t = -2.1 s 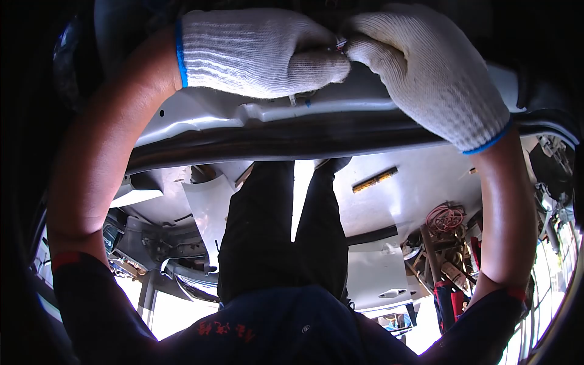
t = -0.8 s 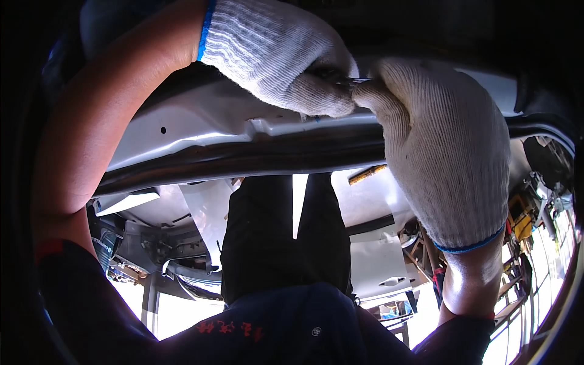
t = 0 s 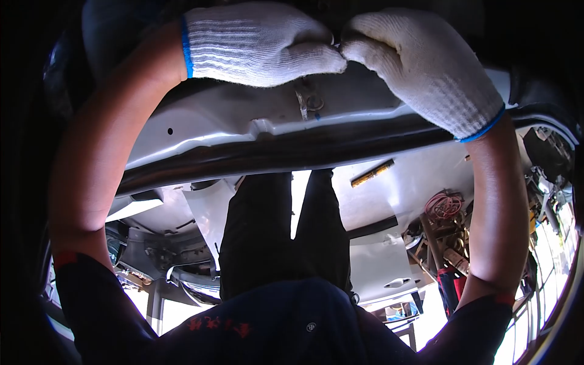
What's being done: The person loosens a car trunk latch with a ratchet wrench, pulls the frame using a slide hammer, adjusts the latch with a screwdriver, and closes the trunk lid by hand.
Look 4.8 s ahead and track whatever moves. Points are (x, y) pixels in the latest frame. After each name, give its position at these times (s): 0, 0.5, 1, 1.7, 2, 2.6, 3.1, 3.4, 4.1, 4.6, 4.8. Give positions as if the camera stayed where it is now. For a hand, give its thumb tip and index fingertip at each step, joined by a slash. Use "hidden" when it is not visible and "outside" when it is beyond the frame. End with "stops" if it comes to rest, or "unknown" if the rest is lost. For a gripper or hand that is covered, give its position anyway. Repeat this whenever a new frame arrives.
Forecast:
ratchet wrench with green handle: (338, 46) (347, 34) (364, 51) (374, 76) (373, 81) (372, 85) (372, 70) (496, 134) (375, 139) (379, 143) (379, 143)
left hand: (354, 57)/(321, 69) (335, 63)/(300, 67) (332, 78)/(299, 73) (332, 100)/(314, 78) (316, 94)/(307, 76) (312, 97)/(312, 77) (310, 91)/(302, 71) (296, 12)/(304, 30) (197, 120)/(201, 85) (236, 121)/(241, 99) (305, 138)/(290, 124)
right hand: (357, 43)/(367, 51) (369, 29)/(354, 32) (380, 60)/(401, 53) (403, 104)/(400, 67) (404, 119)/(400, 69) (394, 130)/(400, 76) (389, 106)/(396, 64) (483, 158)/(475, 122) (365, 143)/(361, 148) (349, 187)/(343, 189) (346, 212)/(343, 211)

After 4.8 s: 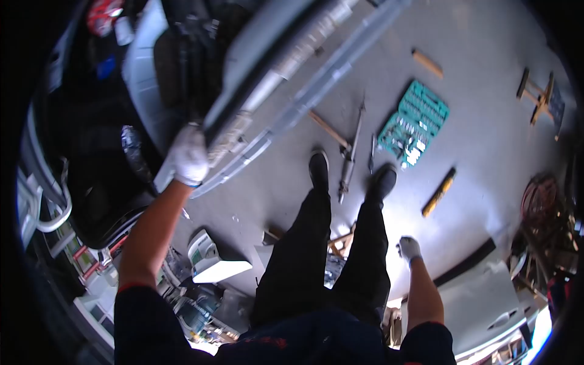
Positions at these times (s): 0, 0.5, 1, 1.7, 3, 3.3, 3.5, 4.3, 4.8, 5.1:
grey car trunk lid: hidden hidden hidden hidden (155, 11) (146, 16) (141, 22) outside outside (146, 1)
left hand: (199, 134)/(200, 134) (82, 299)/(73, 280) unknown
right hand: (400, 238)/(397, 238) (417, 215)/(411, 210) (403, 279)/(400, 275) unknown

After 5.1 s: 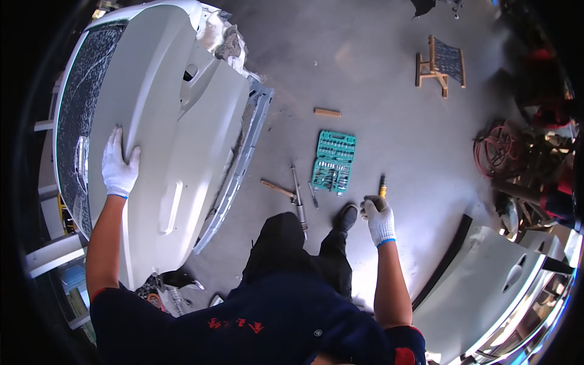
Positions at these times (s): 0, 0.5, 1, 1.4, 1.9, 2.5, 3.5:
left hand: (135, 148)/(119, 128) (125, 146)/(115, 131) (137, 70)/(127, 70) (151, 38)/(139, 39) (156, 35)/(136, 44) (497, 168)/(499, 170) (361, 314)/(364, 307)
right hand: (368, 201)/(365, 198) (164, 239)/(120, 229) (398, 21)/(398, 25) (421, 36)/(423, 36) outside (138, 51)/(128, 55) (133, 276)/(115, 271)

